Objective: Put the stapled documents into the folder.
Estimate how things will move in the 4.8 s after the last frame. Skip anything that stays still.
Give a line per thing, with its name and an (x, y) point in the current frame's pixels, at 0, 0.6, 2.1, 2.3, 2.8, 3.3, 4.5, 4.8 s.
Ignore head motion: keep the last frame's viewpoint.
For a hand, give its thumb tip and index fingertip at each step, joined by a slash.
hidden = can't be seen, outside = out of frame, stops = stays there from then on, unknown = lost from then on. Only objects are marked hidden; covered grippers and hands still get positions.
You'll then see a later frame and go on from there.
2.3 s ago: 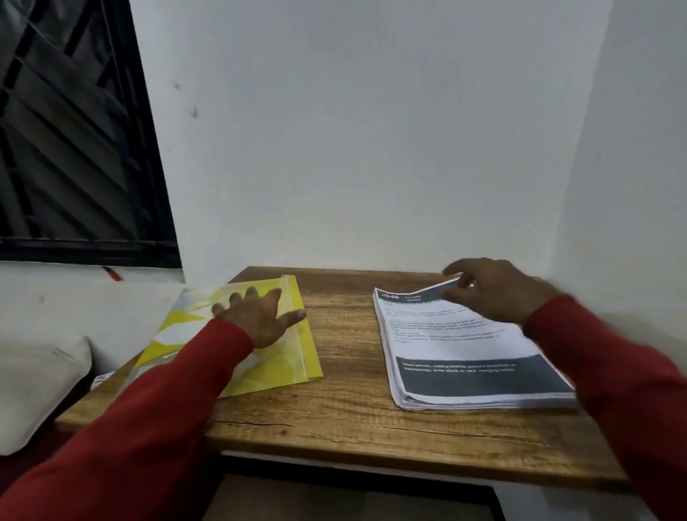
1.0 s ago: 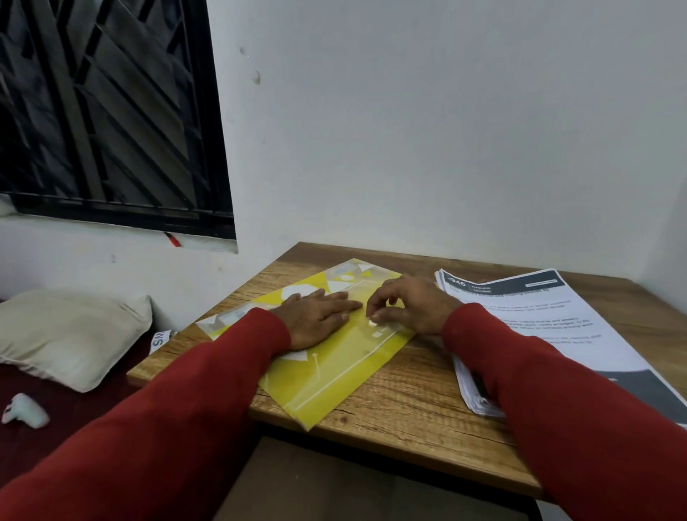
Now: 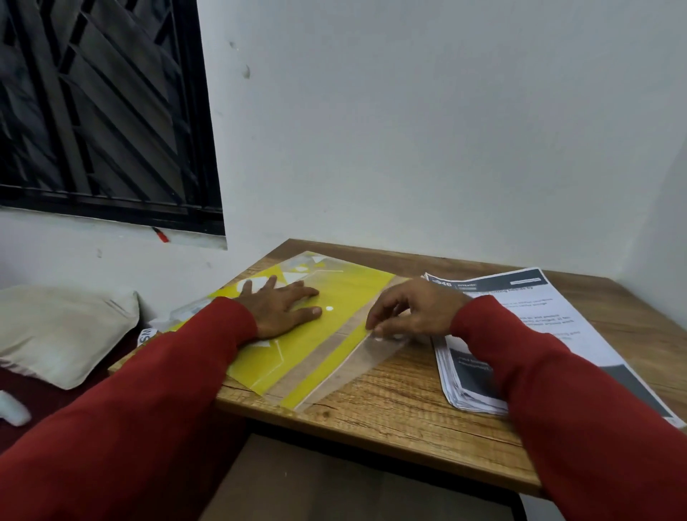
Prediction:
yellow plastic folder: (284, 320) (266, 312) (263, 303) stops
stapled document with dark bands: (537, 322) (537, 322) (531, 296) (533, 291) (460, 277) (445, 332) (432, 313) (410, 300)
white stapled document with dark header line: hidden hidden (435, 317) (486, 318) stops
left hand: (324, 311)/(318, 293) (335, 324)/(315, 293) (426, 276)/(416, 271) (433, 263)/(411, 255) (400, 238)/(411, 244) (348, 333)/(320, 305) (318, 289)/(302, 305) (317, 283)/(300, 312)
right hand: (375, 330)/(368, 326) (438, 270)/(443, 262) (561, 257)/(571, 246) (568, 251)/(582, 239) (498, 267)/(490, 249) (467, 312)/(457, 297) (452, 286)/(446, 283) (451, 286)/(444, 275)

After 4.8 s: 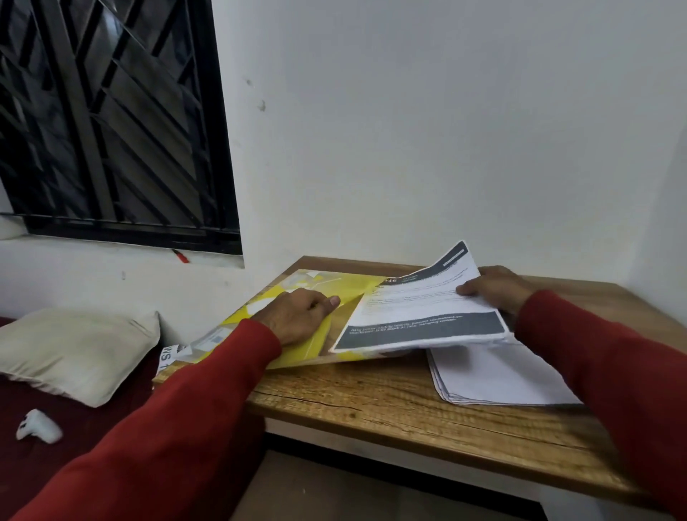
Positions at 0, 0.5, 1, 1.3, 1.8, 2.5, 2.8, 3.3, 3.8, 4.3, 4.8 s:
yellow plastic folder: (290, 317) (299, 333) (304, 335) (304, 335) (306, 333) (307, 335) (312, 328) stops
stapled document with dark bands: (424, 309) (385, 334) (376, 335) (377, 334) (344, 331) (342, 334) (355, 321) stops
white stapled document with dark header line: (494, 371) (494, 371) (494, 371) (494, 371) (494, 371) (494, 371) (494, 371) (494, 371) (562, 334) (525, 271) (513, 306)
left hand: (337, 296)/(321, 323) (324, 292)/(318, 307) (308, 306)/(310, 301) (316, 317)/(311, 305) (326, 310)/(316, 306) (335, 321)/(316, 308) (337, 321)/(319, 305) (393, 339)/(371, 333) (428, 339)/(409, 320) (420, 282)/(414, 258) (385, 346)/(354, 329)
right hand: (462, 295)/(455, 285) (413, 307)/(405, 306) (400, 308)/(396, 307) (413, 314)/(410, 310) (388, 318)/(388, 306) (382, 318)/(382, 317) (420, 281)/(416, 279) (523, 319)/(548, 316) (551, 307)/(549, 300) (539, 261)/(533, 253) (526, 285)/(517, 277)

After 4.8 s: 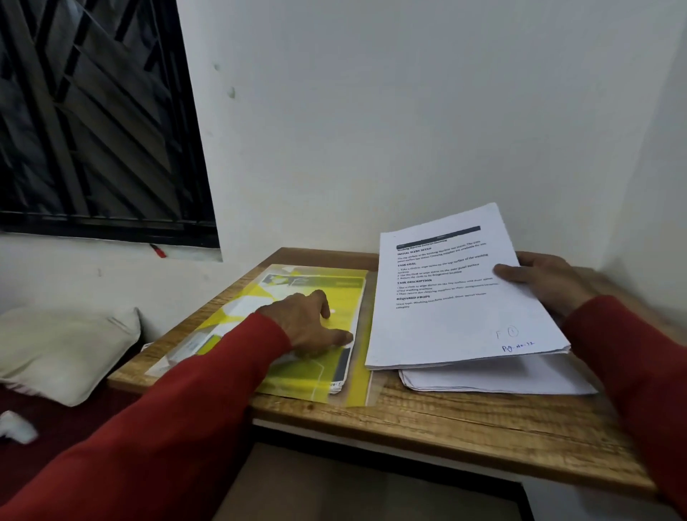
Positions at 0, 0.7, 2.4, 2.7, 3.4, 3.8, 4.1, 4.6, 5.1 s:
yellow plastic folder: (279, 322) (275, 327) (254, 320) (251, 321) (250, 323) (258, 319) (260, 322) (272, 317) (272, 317)
white stapled document with dark header line: (453, 292) (450, 306) hidden (390, 309) (330, 323) (297, 322) (294, 325) (290, 313) (290, 313)
left hand: (351, 337)/(322, 321) (333, 335)/(332, 298) (293, 280)/(287, 277) (301, 285)/(295, 283) (318, 298)/(313, 301) (325, 307)/(321, 308) (331, 314)/(324, 315) (291, 319)/(301, 302) (286, 331)/(297, 314)

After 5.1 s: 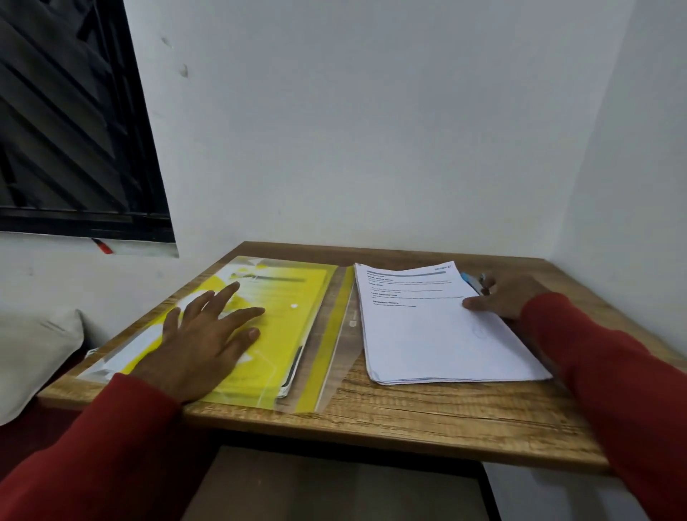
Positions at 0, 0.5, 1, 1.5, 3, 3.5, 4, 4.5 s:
yellow plastic folder: (238, 324) (238, 324) (238, 324) (238, 324) (229, 319) (221, 322) (217, 320) (232, 321)
white stapled document with thin header: (435, 325) (436, 324) (454, 305) (452, 273) (400, 316) (349, 307) (314, 313) (293, 314)
left hand: (254, 330)/(265, 311) (335, 303)/(332, 313) (378, 268)/(368, 265) (354, 254)/(362, 255) (286, 274)/(274, 283) (290, 284)/(276, 294) (290, 289)/(276, 300) (303, 290)/(291, 298)
right hand: (465, 302)/(485, 296) (465, 311)/(479, 292) (458, 294)/(480, 274) (451, 271)/(441, 273) (426, 302)/(414, 304) (387, 292)/(379, 291) (362, 278)/(360, 280) (334, 293)/(338, 290)

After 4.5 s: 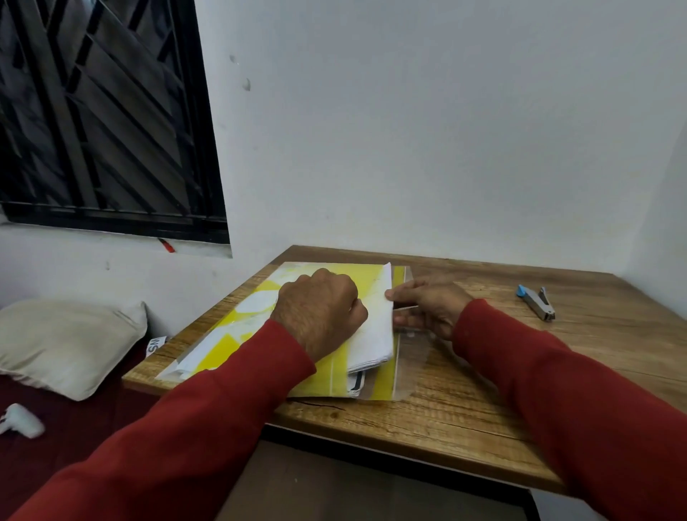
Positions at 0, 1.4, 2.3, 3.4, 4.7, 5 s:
yellow plastic folder: (290, 322) (304, 329) (316, 336) stops
white stapled document with thin header: (354, 320) (328, 333) (328, 333) hidden hidden hidden
left hand: (356, 295)/(343, 303) (377, 369)/(360, 340) (360, 338)/(354, 317) (364, 346)/(367, 320) (365, 345)/(360, 320) (363, 345)/(358, 315)
right hand: (384, 300)/(388, 297) (390, 315)/(391, 305) (419, 290)/(421, 284) (386, 329)/(378, 308) (384, 323)/(374, 315) (385, 324)/(373, 317)

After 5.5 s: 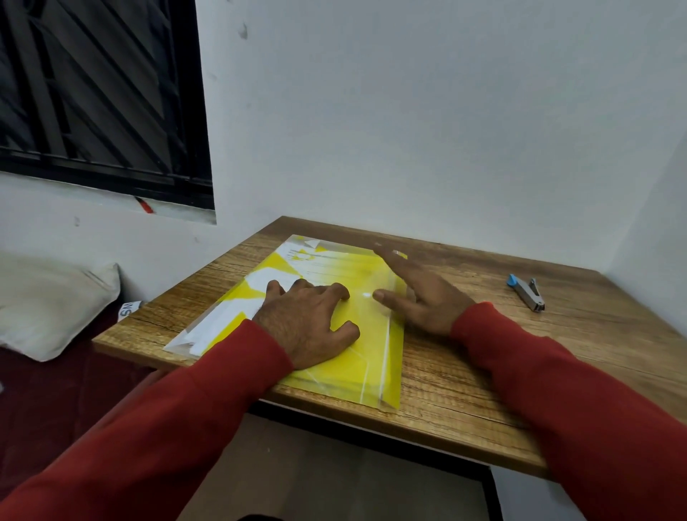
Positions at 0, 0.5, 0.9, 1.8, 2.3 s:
yellow plastic folder: (309, 312) (306, 307) (304, 277) stops
small silver and blue stapler: (527, 293) (527, 293) (527, 293) (454, 265) (413, 246)
left hand: (354, 321)/(343, 296) (347, 319)/(340, 291) (337, 288)/(326, 269) (342, 297)/(327, 274) (343, 295)/(327, 271)
right hand: (370, 301)/(367, 260) (351, 328)/(336, 283) (331, 307)/(327, 272) (443, 266)/(446, 265) (406, 247)/(408, 245)

